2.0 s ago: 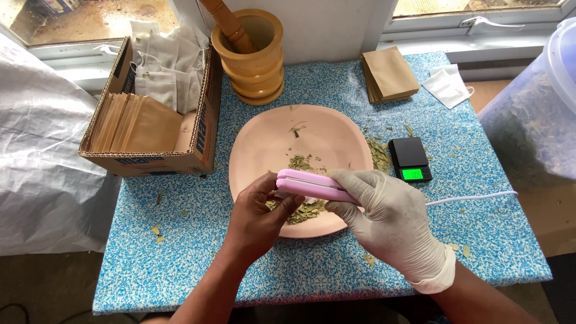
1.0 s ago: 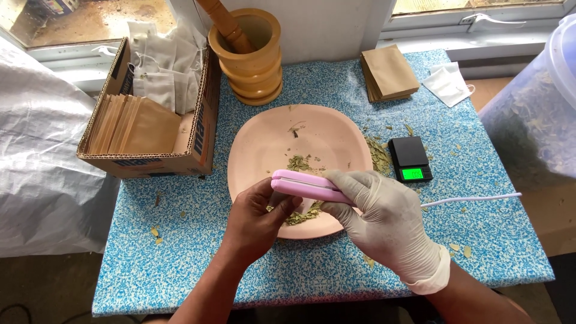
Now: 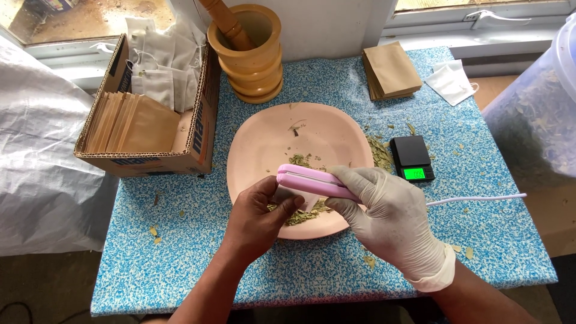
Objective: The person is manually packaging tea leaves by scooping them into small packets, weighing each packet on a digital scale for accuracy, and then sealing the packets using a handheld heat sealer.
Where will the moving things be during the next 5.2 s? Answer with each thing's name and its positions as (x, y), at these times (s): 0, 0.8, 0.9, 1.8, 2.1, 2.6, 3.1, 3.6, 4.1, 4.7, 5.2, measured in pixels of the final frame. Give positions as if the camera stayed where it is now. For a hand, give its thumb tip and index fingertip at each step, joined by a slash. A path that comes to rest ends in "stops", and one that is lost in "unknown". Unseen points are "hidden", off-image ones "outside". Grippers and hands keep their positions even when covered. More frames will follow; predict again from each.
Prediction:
pink handheld heat sealer: (334, 184) (331, 186) (329, 186) (327, 189) (327, 189) (327, 189) (327, 189) (328, 189) (327, 190) (331, 191) (427, 131)
white filled tea bag: (302, 200) (302, 199) (302, 199) (300, 202) (301, 201) (300, 202) (300, 203) (301, 203) (300, 204) (298, 207) (266, 203)
left hand: (301, 200)/(302, 185) (298, 199)/(299, 185) (298, 198)/(301, 186) (298, 197)/(303, 179) (298, 196)/(301, 181) (299, 197)/(302, 180) (297, 197)/(301, 182) (299, 198)/(302, 183) (297, 197)/(301, 181) (295, 198)/(299, 181) (264, 207)/(268, 203)
right hand: (329, 199)/(334, 170) (328, 200)/(333, 171) (329, 199)/(333, 172) (326, 202)/(330, 174) (326, 202)/(331, 173) (326, 202)/(330, 174) (324, 202)/(327, 175) (325, 203)/(328, 176) (324, 203)/(328, 176) (324, 207)/(328, 176) (397, 141)/(395, 94)

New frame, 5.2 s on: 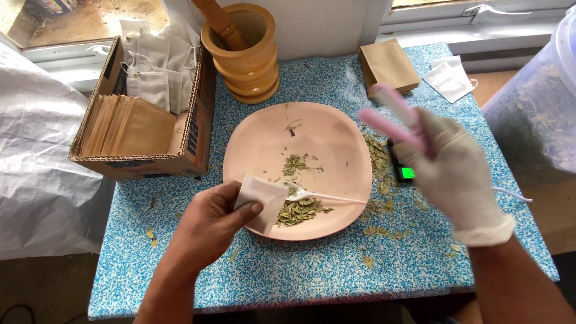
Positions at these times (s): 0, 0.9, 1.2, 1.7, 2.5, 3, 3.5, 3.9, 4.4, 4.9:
pink handheld heat sealer: (414, 132) (451, 134) (443, 125) (452, 141) stops
white filled tea bag: (261, 204) (258, 217) (258, 215) (261, 212) (257, 221) stops
brown kraft paper packet: (391, 65) (391, 65) (391, 65) (386, 62) (386, 36) (272, 189) (275, 182) (283, 180) (295, 162) (285, 158)
left hand: (260, 208)/(264, 204) (257, 220)/(231, 226) (256, 221)/(235, 225) (255, 220)/(247, 212) (242, 182)/(235, 172) (273, 182)/(264, 148) (269, 182)/(252, 148) (285, 178)/(280, 155) (305, 185)/(299, 158) (317, 190)/(295, 157)
right hand: (393, 140)/(390, 92) (439, 132)/(462, 120) (423, 118)/(438, 102) (405, 78)/(414, 90) (414, 55)/(411, 59) (320, 190)/(318, 176) (321, 185)/(325, 145) (322, 184)/(332, 138) (319, 185)/(335, 137) (323, 177)/(313, 161)

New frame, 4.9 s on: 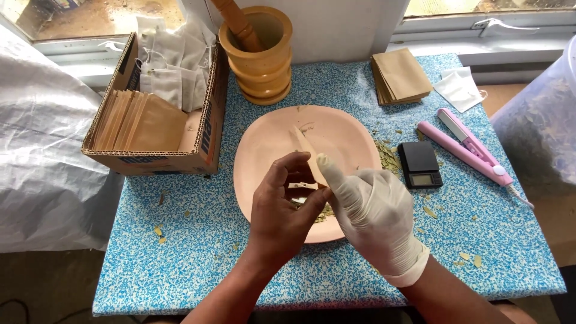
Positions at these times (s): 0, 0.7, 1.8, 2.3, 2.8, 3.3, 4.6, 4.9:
brown kraft paper packet: (310, 157) (316, 152) (301, 158) (310, 166) (307, 179) (296, 195) (315, 191) (315, 189)
left hand: (330, 192)/(309, 158) (308, 194)/(311, 169) (303, 189)/(301, 170) (325, 197)/(319, 179) (279, 163)/(281, 152) (273, 164)/(267, 152) (287, 177)/(288, 159) (286, 176)/(291, 158)
right hand: (335, 180)/(330, 162) (325, 184)/(329, 158) (313, 195)/(310, 173) (332, 188)/(334, 180) (327, 189)/(322, 192) (315, 206)/(321, 220) (330, 197)/(341, 148) (336, 201)/(342, 142)

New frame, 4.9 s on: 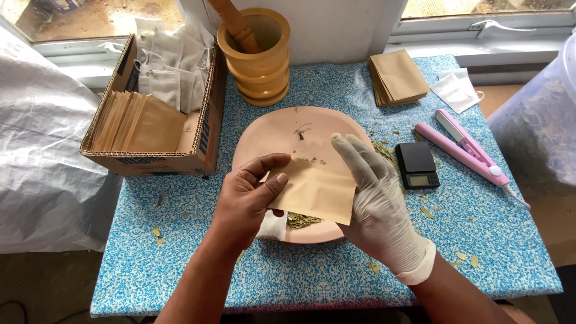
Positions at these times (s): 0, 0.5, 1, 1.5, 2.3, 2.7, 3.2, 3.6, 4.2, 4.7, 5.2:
brown kraft paper packet: (313, 191) (316, 194) (317, 213) (302, 198) (305, 204) (309, 202) (306, 189) (311, 192) (316, 195) (307, 189) (301, 202)
left hand: (285, 178)/(290, 160) (289, 177)/(292, 162) (302, 237)/(320, 177) (298, 225)/(304, 162) (293, 230)/(311, 168) (297, 226)/(313, 170) (262, 192)/(284, 158) (275, 195)/(291, 162) (283, 194)/(297, 163) (254, 188)/(272, 154) (274, 174)/(275, 158)
right hand: (335, 203)/(340, 145) (327, 197)/(343, 149) (331, 192)/(322, 162) (326, 195)/(324, 196) (327, 210)/(331, 217) (331, 205)/(318, 209) (328, 207)/(311, 198) (321, 211)/(309, 198) (319, 217)/(322, 195) (325, 215)/(322, 199) (327, 218)/(333, 224)

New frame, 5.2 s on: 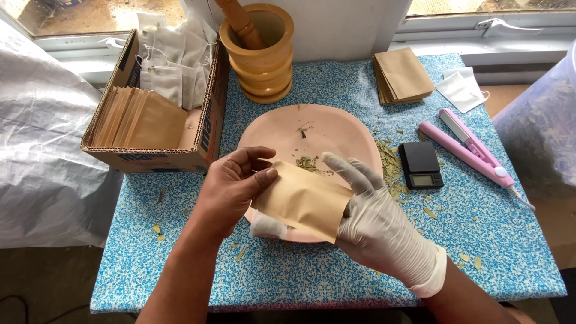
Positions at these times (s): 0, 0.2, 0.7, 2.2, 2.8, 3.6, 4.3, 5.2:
white filled tea bag: (268, 226) (268, 226) (268, 226) hidden hidden (277, 226) (285, 198) (334, 169)
brown kraft paper packet: (302, 201) (299, 204) (300, 204) (307, 206) (293, 204) (247, 195) (247, 190) (279, 181)
left hand: (275, 172)/(276, 155) (276, 173)/(276, 160) (275, 173)/(274, 159) (292, 232)/(311, 164) (275, 228)/(299, 171) (245, 224)/(249, 160) (256, 215)/(248, 155) (273, 204)/(268, 153)
right hand: (328, 217)/(334, 222) (329, 214)/(342, 231) (325, 215)/(343, 233) (337, 211)/(345, 231) (337, 204)/(311, 218) (267, 221)/(281, 174) (282, 186)/(278, 185) (355, 159)/(349, 156)

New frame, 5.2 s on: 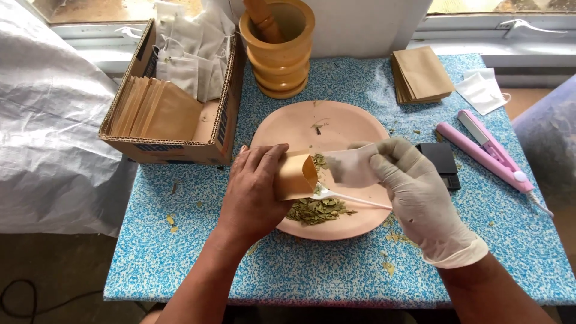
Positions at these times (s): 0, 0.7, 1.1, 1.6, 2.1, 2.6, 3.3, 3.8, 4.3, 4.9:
white filled tea bag: (352, 167) (354, 173) (354, 173) (354, 173) (351, 175) (346, 180) (344, 187) (344, 192) hidden hidden
brown kraft paper packet: (293, 176) (301, 180) (305, 182) (307, 184) (308, 184) (310, 185) (316, 191) (319, 192) (320, 196) (332, 218)
left hand: (286, 200)/(284, 147) (291, 202)/(291, 150) (295, 207)/(295, 150) (299, 208)/(297, 151) (302, 212)/(297, 152) (305, 209)/(301, 153) (311, 207)/(307, 155) (315, 212)/(311, 158) (314, 225)/(319, 160) (320, 243)/(346, 182)
right hand: (374, 157)/(367, 154) (383, 157)/(372, 156) (381, 158)/(376, 159) (380, 159)/(373, 158) (372, 164)/(367, 161) (350, 182)/(349, 174) (344, 190)/(342, 185) (341, 187)/(344, 182) (346, 193)/(335, 190) (338, 208)/(342, 212)

